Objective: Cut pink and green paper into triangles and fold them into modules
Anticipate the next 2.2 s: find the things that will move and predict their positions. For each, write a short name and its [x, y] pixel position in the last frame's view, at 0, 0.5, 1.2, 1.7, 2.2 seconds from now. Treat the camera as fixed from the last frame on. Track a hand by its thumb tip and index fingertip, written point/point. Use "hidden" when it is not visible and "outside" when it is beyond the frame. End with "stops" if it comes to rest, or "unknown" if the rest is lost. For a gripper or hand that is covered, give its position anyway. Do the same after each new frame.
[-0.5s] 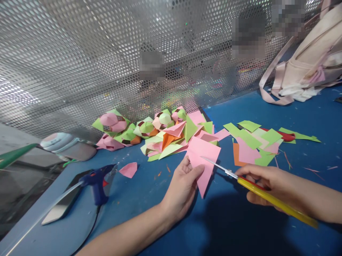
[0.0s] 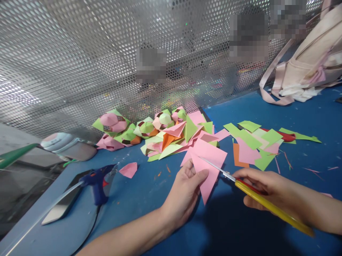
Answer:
scissors with yellow and red handles: [246, 188] [246, 190] [246, 188] [260, 148] [265, 149]
pink folded paper triangle: [207, 167] [212, 173] [217, 191] [211, 187] [207, 174]
pink rectangular paper strip: hidden hidden [232, 193] [232, 193] [227, 187]
left hand: [211, 168]/[209, 157] [215, 175]/[211, 155] [223, 186]/[222, 172] [211, 195]/[221, 192] [210, 181]/[212, 180]
right hand: [240, 200]/[232, 187] [241, 203]/[232, 186] [239, 195]/[234, 187] [262, 149]/[262, 139] [244, 226]/[222, 189]

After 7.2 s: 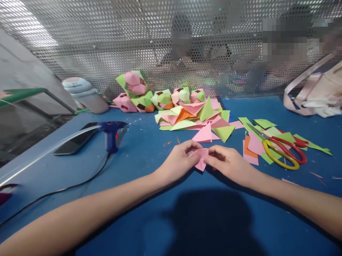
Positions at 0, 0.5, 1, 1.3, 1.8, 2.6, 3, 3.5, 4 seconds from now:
small pink folded module: [201, 159] [208, 163] [208, 162] [210, 158] [208, 159] [189, 141] [182, 134] stops
green paper square: [224, 133] [224, 133] [224, 133] [224, 133] [224, 133] [224, 133] [224, 133] [209, 157] [210, 162]
left hand: [202, 154]/[204, 151] [210, 156]/[207, 157] [205, 155]/[212, 158] [204, 153]/[212, 155] [208, 157]/[207, 153] [189, 139]/[189, 136] [184, 133]/[185, 128] [201, 156]/[204, 152] [204, 159]/[199, 139]
right hand: [206, 157]/[207, 160] [211, 153]/[208, 159] [214, 151]/[212, 159] [215, 148]/[212, 154] [211, 158]/[208, 151] [239, 131]/[226, 126] [234, 125]/[233, 130] [216, 154]/[213, 151] [215, 157]/[221, 157]

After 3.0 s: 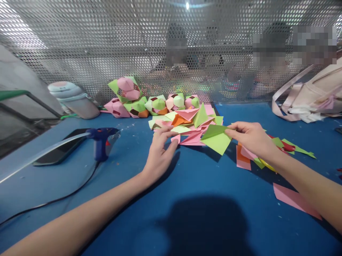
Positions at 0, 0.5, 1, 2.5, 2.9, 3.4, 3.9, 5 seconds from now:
green paper square: [217, 139] [203, 163] [204, 169] [213, 179] stops
left hand: [177, 140]/[179, 135] [195, 163]/[198, 159] [198, 165]/[193, 146] [198, 176]/[207, 173] [197, 176]/[202, 179] stops
right hand: [226, 131]/[226, 136] [210, 160]/[207, 158] [209, 163]/[214, 163] [223, 178]/[219, 182] [224, 182]/[218, 183] [227, 182]/[219, 185] [228, 183]/[223, 187] [227, 187]/[223, 188]

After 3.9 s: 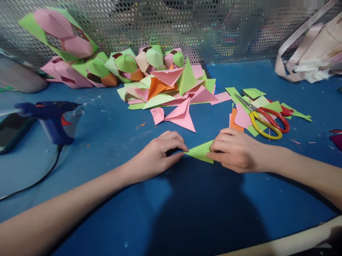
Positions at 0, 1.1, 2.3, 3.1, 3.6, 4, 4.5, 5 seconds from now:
green paper square: [201, 152] [202, 152] [201, 151] [204, 151] [208, 150] [207, 151] [205, 152] [203, 151]
left hand: [183, 152]/[189, 154] [182, 152]/[189, 154] [193, 176]/[187, 163] [210, 187]/[203, 161] [209, 186]/[200, 165] [211, 186]/[202, 162] [203, 179]/[194, 161] [193, 161]/[196, 149]
right hand: [218, 155]/[213, 159] [217, 159]/[213, 160] [219, 160]/[220, 163] [215, 160]/[209, 157] [235, 148]/[228, 149] [214, 154]/[208, 143] [208, 171]/[212, 139] [212, 153]/[210, 140]

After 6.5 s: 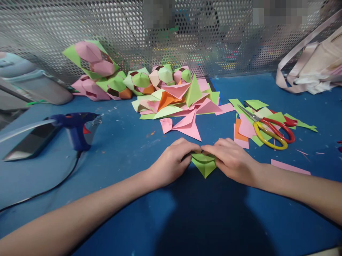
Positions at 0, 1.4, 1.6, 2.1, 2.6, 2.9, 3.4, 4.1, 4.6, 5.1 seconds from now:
green paper square: [204, 164] [207, 156] [206, 156] [202, 157] [202, 155] [204, 155] [202, 151] [200, 153] [201, 152] [202, 156]
left hand: [191, 153]/[202, 153] [200, 153]/[202, 145] [203, 152]/[202, 147] [200, 152]/[200, 148] [200, 146]/[195, 134] [198, 144]/[196, 135] [198, 145]/[194, 129] [200, 151]/[200, 146] stops
right hand: [217, 155]/[202, 149] [214, 148]/[210, 136] [212, 148]/[208, 135] [210, 151]/[207, 139] [210, 147]/[211, 144] [210, 146]/[211, 145] [210, 146]/[211, 143] [209, 150]/[209, 145] [211, 146]/[210, 141] [212, 145]/[205, 134]

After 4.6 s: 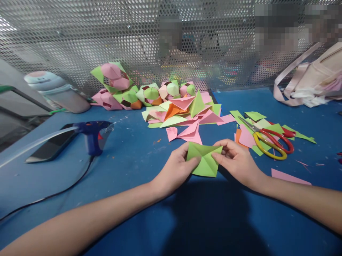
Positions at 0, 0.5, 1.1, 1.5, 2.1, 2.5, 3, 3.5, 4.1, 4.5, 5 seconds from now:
green paper square: [204, 159] [204, 163] [210, 170] [212, 175] [206, 173] [207, 173] [205, 174] [204, 173] [205, 174] [207, 172] [208, 173]
left hand: [203, 157]/[202, 152] [203, 158]/[203, 152] [208, 159]/[209, 160] [210, 162]/[207, 168] [208, 161]/[205, 164] [205, 160]/[206, 164] [201, 162]/[207, 164] [207, 162]/[205, 162] [205, 164]/[206, 166] [205, 163]/[210, 164] [205, 165]/[213, 166]
right hand: [213, 154]/[212, 149] [214, 153]/[208, 143] [212, 154]/[213, 155] [210, 158]/[209, 160] [211, 162]/[212, 164] [213, 160]/[208, 163] [216, 163]/[205, 167] [216, 164]/[204, 167] [210, 163]/[209, 166] [212, 160]/[210, 164] [213, 162]/[211, 165]

